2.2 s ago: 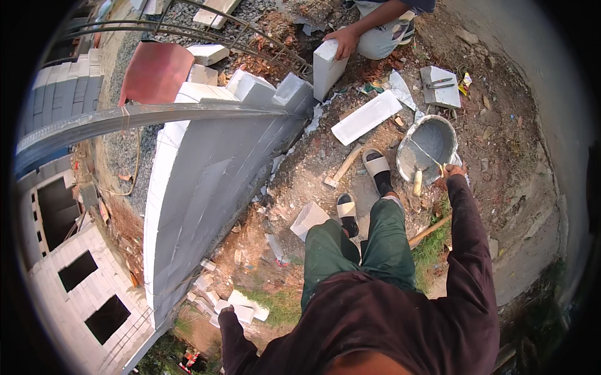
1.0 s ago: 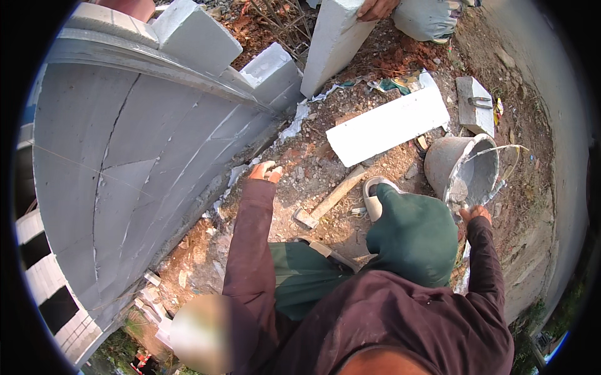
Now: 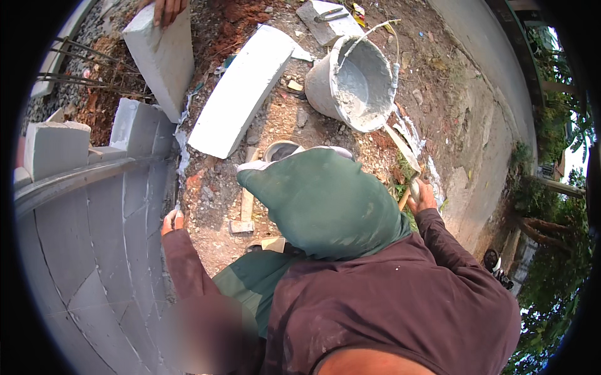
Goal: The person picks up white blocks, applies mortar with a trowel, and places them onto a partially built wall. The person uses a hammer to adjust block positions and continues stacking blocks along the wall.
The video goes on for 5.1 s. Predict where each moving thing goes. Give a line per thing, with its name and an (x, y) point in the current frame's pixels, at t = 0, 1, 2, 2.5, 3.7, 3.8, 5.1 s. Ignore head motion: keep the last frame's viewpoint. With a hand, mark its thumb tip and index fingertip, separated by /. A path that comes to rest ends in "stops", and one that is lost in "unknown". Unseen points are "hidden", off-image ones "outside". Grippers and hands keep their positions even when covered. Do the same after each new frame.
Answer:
metal mortar trowel: (405, 153) (136, 91) (123, 136) (126, 135) (147, 113) (154, 92) (362, 99)
short white concrete block: (272, 244) (272, 244) (272, 244) (272, 244) (256, 297) (255, 287) (179, 225)
left hand: (179, 214)/(175, 210) (209, 245)/(185, 234) (214, 254)/(193, 245) (216, 254)/(193, 245) (270, 310)/(249, 330) (272, 296)/(254, 318) (192, 261)/(143, 250)
right hand: (407, 198)/(418, 181) (162, 98)/(161, 86) (126, 144)/(127, 130) (132, 138)/(133, 124) (172, 93)/(164, 88) (197, 76)/(193, 66) (372, 110)/(381, 103)

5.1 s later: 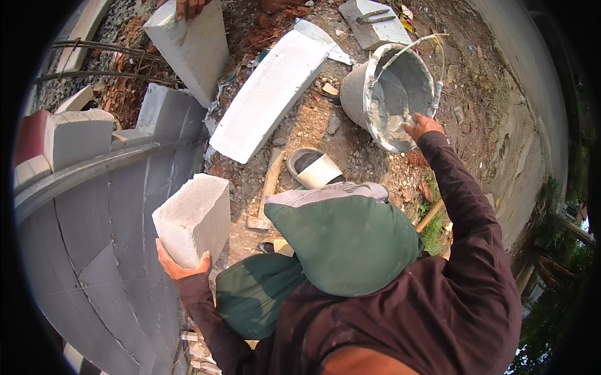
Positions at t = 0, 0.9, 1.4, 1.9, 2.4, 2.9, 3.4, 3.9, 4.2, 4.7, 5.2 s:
metal mortar trowel: (397, 112) (390, 115) (415, 109) (200, 80) (152, 110) (164, 98) (157, 119) (178, 97) (410, 61) (390, 113) (417, 111)
short white concrete block: (193, 221) (193, 231) (198, 234) (208, 262) (232, 293) (227, 292) (225, 287) (194, 269) (161, 206) (203, 119) (276, 70)
left hand: (202, 256)/(156, 241) (200, 259)/(160, 243) (206, 259)/(166, 244) (226, 291)/(180, 282) (253, 317)/(210, 316) (247, 315)/(206, 314) (245, 310)/(204, 308) (213, 288)/(167, 288) (173, 246)/(123, 245) (182, 199)/(193, 162) (224, 123)/(246, 97)
right hand: (406, 126)/(417, 119) (403, 135)/(411, 134) (443, 151)/(443, 157) (246, 65)/(267, 66) (179, 105)/(177, 92) (178, 106)/(183, 97) (175, 124)/(180, 113) (237, 85)/(243, 72) (454, 121)/(451, 106) (405, 136)/(411, 127) (442, 160)/(436, 157)

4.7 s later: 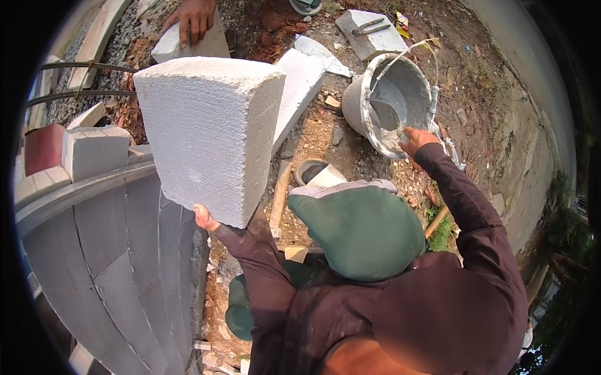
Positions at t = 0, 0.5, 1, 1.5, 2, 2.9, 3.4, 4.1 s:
metal mortar trowel: (390, 120) (413, 117) (329, 76) (320, 46) (369, 112) (405, 77) (360, 61) (403, 123)
short white concrete block: (212, 136) (276, 87) (261, 59) (258, 73) (248, 79) (277, 92) (260, 106) (247, 122)
left hand: (196, 209)/(205, 175) (231, 141)/(251, 115) (239, 119)/(271, 85) (234, 130)/(267, 94) (224, 141)/(255, 99) (241, 144)/(257, 119) (229, 176)/(235, 143) (224, 185)/(233, 155)
right hand: (405, 142)/(411, 132) (441, 162)/(434, 160) (358, 123)/(361, 101) (360, 101)/(357, 79) (393, 137)/(393, 117) (443, 138)/(430, 123) (421, 108)/(417, 80) (430, 148)/(428, 144)

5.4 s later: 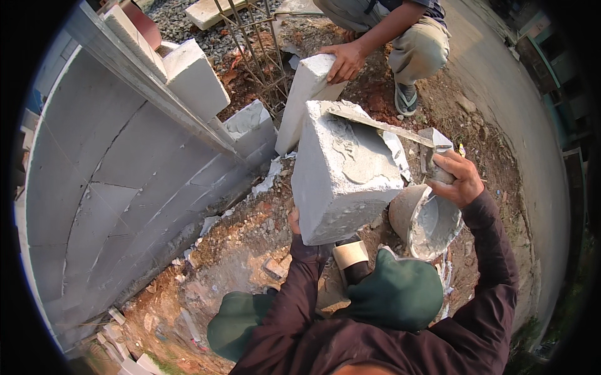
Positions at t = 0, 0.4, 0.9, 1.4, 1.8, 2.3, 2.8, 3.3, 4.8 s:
metal mortar trowel: (393, 129) (414, 152) (467, 216) (438, 231) (437, 226) hidden hidden hidden hidden
short white concrete block: (344, 172) (330, 170) (341, 163) (326, 163) (321, 163) (320, 162) (312, 188) (256, 198) (253, 129)
left hand: (287, 209)/(314, 192) (286, 210)/(309, 187) (294, 204)/(309, 183) (286, 204)/(297, 180) (283, 206)/(295, 184) (284, 207)/(296, 185) (302, 209)/(266, 177) (282, 228)/(216, 187) (269, 148)/(263, 160)
right hand: (434, 188)/(431, 160) (439, 196)/(442, 173) (465, 261)/(473, 247) (445, 260)/(452, 250) (440, 251)/(447, 242) (469, 179)/(475, 157) (281, 181)/(243, 121) (262, 225)/(195, 162) (277, 128)/(250, 104)

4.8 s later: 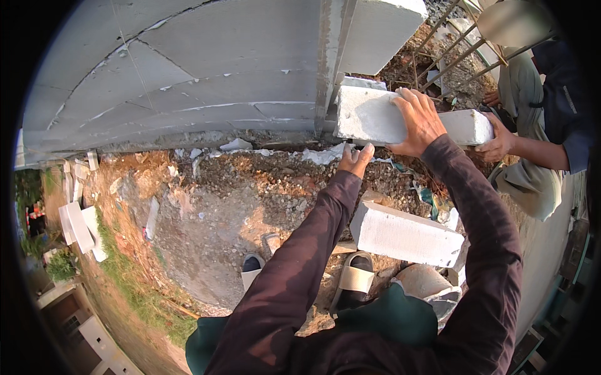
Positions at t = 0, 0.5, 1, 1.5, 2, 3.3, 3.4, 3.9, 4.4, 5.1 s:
short white concrete block: (371, 116) (368, 111) (368, 109) (369, 102) (364, 101) (375, 108) (376, 106) (375, 103) (370, 104) (367, 105)
left hand: (370, 148)/(348, 144) (387, 131)/(353, 130) (391, 126)/(359, 133) (386, 112)/(351, 129) (373, 109)/(344, 124) (374, 133)/(360, 139) (377, 131)/(364, 136) (368, 129)/(366, 133) (361, 131)/(358, 136) (350, 133)/(361, 136)
right hand: (398, 141)/(397, 97) (399, 133)/(400, 94) (400, 129)/(401, 91) (397, 123)/(393, 72) (386, 124)/(392, 75) (403, 128)/(394, 73) (405, 127)/(396, 73) (402, 124)/(392, 70) (396, 126)/(390, 72) (395, 122)/(385, 69)

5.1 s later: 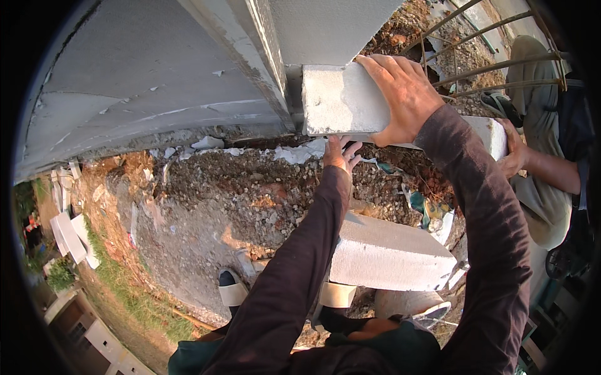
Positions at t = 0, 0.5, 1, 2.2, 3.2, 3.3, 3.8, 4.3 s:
left hand: (323, 136)/(340, 133) (319, 132)/(336, 134) (312, 148)/(313, 149) (297, 200)/(291, 190) (348, 125)/(336, 129) (350, 124)/(338, 131) (342, 124)/(340, 123) (342, 123)/(338, 120)
right hand: (378, 127)/(364, 55) (376, 128)/(366, 57) (369, 126)/(362, 60) (381, 125)/(373, 53) (392, 117)/(371, 49) (391, 118)/(373, 49) (389, 120)/(375, 49) (384, 119)/(372, 46)

